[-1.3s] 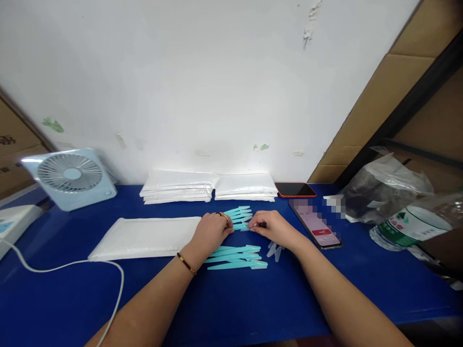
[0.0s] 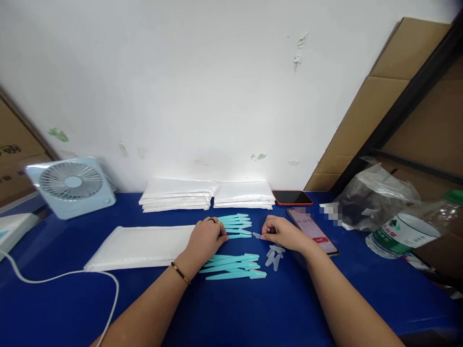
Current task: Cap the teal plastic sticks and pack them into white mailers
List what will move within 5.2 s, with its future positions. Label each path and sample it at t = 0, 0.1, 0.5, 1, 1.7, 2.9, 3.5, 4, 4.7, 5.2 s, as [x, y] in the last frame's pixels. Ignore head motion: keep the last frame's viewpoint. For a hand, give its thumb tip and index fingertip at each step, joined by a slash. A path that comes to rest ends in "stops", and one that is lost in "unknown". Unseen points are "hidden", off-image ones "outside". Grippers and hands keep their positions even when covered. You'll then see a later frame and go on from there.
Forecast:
teal plastic stick: [233, 257] [233, 257] [233, 257] [233, 257] [231, 240] [233, 238] hidden hidden hidden hidden
teal plastic stick: hidden hidden hidden hidden [233, 257] [233, 257] [230, 242] [232, 238] stops
teal plastic stick: hidden hidden hidden hidden hidden hidden [232, 263] [232, 263] [230, 250] [230, 253]
teal plastic stick: hidden hidden hidden hidden hidden hidden [235, 265] [235, 265] [233, 253] [235, 263]
clear plastic cap: [258, 235] [257, 235] [250, 234] [248, 238] hidden hidden hidden hidden hidden hidden
clear plastic cap: hidden hidden hidden [275, 242] [260, 232] [246, 241] hidden hidden hidden hidden
clear plastic cap: hidden hidden hidden hidden [266, 247] [265, 247] [257, 240] [247, 237] [248, 241] [248, 241]
clear plastic cap: hidden hidden hidden hidden [270, 260] [270, 260] [270, 260] [270, 260] [265, 239] [268, 238]
left hand: [227, 237]/[224, 237] [227, 236]/[224, 237] [229, 236]/[225, 237] [235, 260]/[230, 257] [226, 239]/[223, 241] [230, 255]/[228, 254] [224, 240]/[220, 246] [227, 237]/[227, 240] [228, 250]/[227, 251] [229, 253]/[228, 255]
right hand: [264, 236]/[266, 238] [263, 235]/[265, 237] [255, 234]/[257, 237] [275, 248]/[274, 245] [264, 238]/[263, 241] [268, 248]/[268, 246] [263, 240]/[261, 245] [255, 237]/[250, 240] [264, 247]/[263, 244] [264, 245]/[263, 243]

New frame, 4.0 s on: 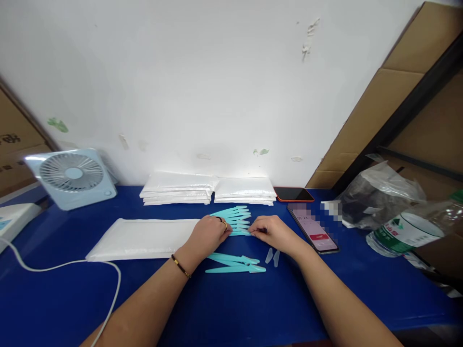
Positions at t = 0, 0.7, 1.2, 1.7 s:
teal plastic stick: [231, 257] [230, 245] [230, 248] [233, 238]
teal plastic stick: [235, 259] [233, 247] [236, 257] [236, 257]
clear plastic cap: [269, 255] [265, 235] [268, 234] [252, 237]
left hand: [228, 232]/[227, 235] [228, 244]/[228, 245] [229, 247]/[228, 250] [228, 240]/[227, 243]
right hand: [256, 232]/[251, 235] [265, 242]/[264, 240] [265, 240]/[264, 238] [259, 238]/[258, 241]

